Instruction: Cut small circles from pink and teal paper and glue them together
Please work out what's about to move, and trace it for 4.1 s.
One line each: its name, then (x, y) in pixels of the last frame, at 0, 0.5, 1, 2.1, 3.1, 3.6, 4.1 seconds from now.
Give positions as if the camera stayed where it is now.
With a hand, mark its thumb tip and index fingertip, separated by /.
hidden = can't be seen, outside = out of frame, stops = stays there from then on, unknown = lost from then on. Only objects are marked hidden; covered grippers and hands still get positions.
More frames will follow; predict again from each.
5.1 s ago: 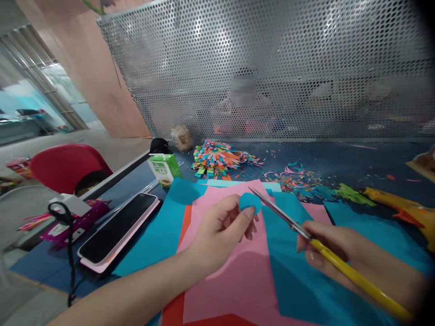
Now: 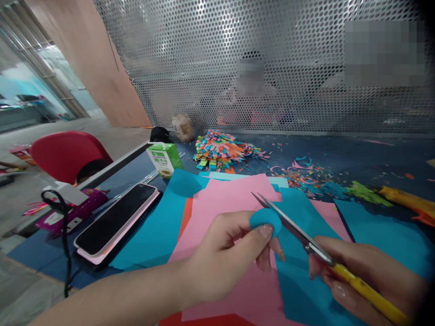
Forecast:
small teal paper circle: (266, 223) (262, 218) (259, 214) (260, 213) (264, 219) (261, 217) (260, 213)
left hand: (278, 224)/(280, 257) (271, 222)/(275, 251) (264, 216)/(271, 243) (262, 214)/(263, 245) (264, 218)/(258, 251) (259, 214)/(255, 247) (258, 210)/(251, 241)

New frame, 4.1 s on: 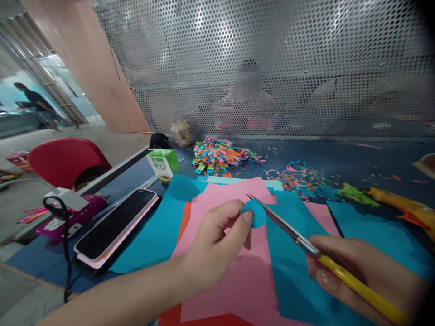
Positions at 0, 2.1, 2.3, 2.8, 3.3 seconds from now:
left hand: (251, 211)/(245, 241) (251, 207)/(249, 234) (250, 204)/(248, 230) (256, 214)/(251, 240) (253, 210)/(250, 232)
right hand: (300, 265)/(314, 279) (302, 269)/(320, 285) (302, 270)/(321, 283) (301, 266)/(318, 281) (300, 262)/(324, 276)

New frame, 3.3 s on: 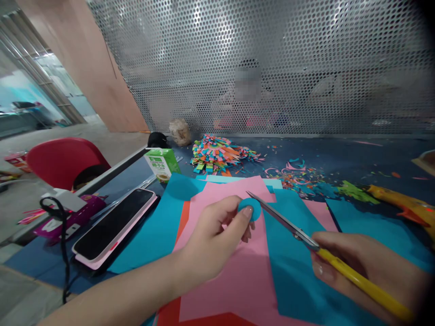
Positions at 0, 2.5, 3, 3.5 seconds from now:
scissors with yellow and red handles: (315, 246) (281, 214) (340, 209) hidden
small teal paper circle: (249, 209) hidden (295, 231) (298, 192)
right hand: (299, 261)/(323, 274) (270, 217)/(273, 217) (293, 223)/(309, 218) unknown

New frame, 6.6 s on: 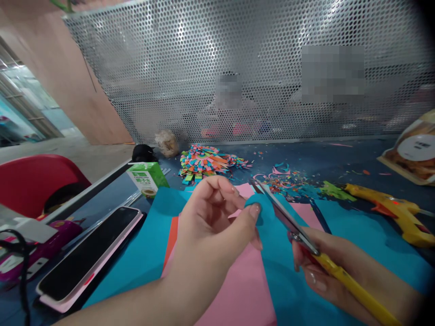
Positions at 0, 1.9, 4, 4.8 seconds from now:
scissors with yellow and red handles: (314, 251) (317, 226) (301, 244) (304, 248)
small teal paper circle: (259, 208) (264, 208) (252, 211) (258, 220)
left hand: (257, 201)/(237, 202) (269, 215)/(263, 189) (258, 211)/(244, 226) (268, 220)/(251, 235)
right hand: (283, 268)/(297, 272) (286, 237)/(292, 240) (275, 258)/(285, 251) (278, 267)/(286, 261)

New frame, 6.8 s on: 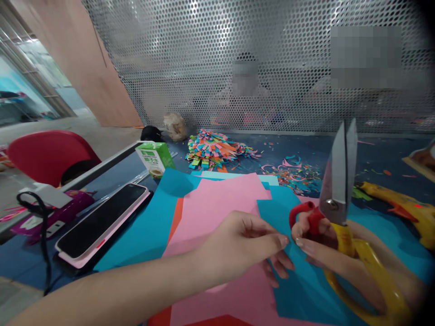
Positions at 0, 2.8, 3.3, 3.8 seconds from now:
scissors with yellow and red handles: (338, 220) (349, 214) (334, 233) (320, 250)
small teal paper circle: (288, 237) (289, 239) (263, 202) (259, 199)
left hand: (293, 240)/(292, 262) (295, 249)/(279, 253) (276, 205)/(251, 217) (266, 202)/(252, 213)
right hand: (290, 238)/(295, 238) (289, 239)/(304, 230) unknown

